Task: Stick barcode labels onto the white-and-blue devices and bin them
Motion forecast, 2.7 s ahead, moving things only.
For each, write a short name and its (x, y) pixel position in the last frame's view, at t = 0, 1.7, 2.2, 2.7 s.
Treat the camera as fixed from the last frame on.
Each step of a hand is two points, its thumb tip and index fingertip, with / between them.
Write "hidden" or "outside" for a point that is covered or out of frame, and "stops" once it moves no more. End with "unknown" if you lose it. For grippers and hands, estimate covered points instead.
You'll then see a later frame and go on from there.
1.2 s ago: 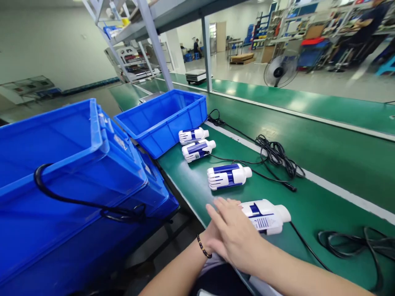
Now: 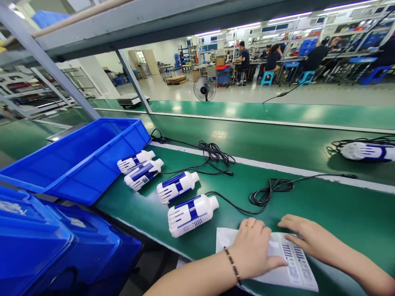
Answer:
white-and-blue corded device: (365, 151) (311, 141) (279, 167) (215, 219)
label backing sheet: (267, 258) (257, 216) (226, 221) hidden
barcode label: (289, 257) (327, 121) (267, 145) (191, 176)
left hand: (283, 261)/(267, 234) (252, 214)/(250, 204) (239, 192)/(234, 187) (233, 240)/(219, 212)
right hand: (288, 234)/(279, 231) (314, 147)/(321, 131) unknown

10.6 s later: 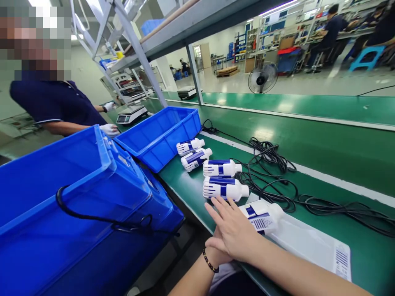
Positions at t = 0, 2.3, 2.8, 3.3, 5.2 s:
label backing sheet: (309, 245) (321, 240) (308, 248) (306, 245) hidden
barcode label: (259, 223) (248, 218) stops
barcode label: (341, 261) hidden (325, 255) (325, 252) (226, 144)

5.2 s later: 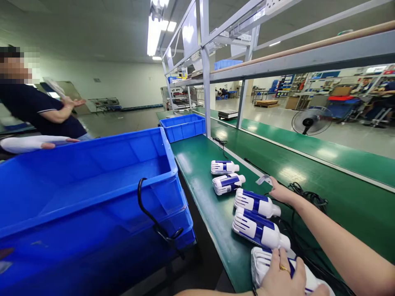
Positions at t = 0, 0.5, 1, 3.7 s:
white-and-blue corded device: (284, 271) (267, 246) (278, 264) (278, 264)
white-and-blue corded device: (228, 183) (276, 191) (281, 195) outside
barcode label: (264, 179) (263, 144) (272, 141) hidden
left hand: outside/(323, 282) (287, 263)/(291, 239) (268, 178)/(267, 182) outside
right hand: (269, 191)/(268, 174) (286, 171)/(277, 143) (296, 174)/(286, 144) unknown

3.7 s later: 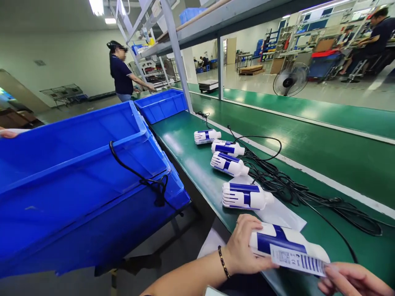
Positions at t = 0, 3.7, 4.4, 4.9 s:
barcode label: hidden hidden (285, 253) (292, 260)
left hand: (282, 268)/(265, 229) (280, 274)/(266, 234) (274, 284)/(265, 237) (262, 248)/(269, 236)

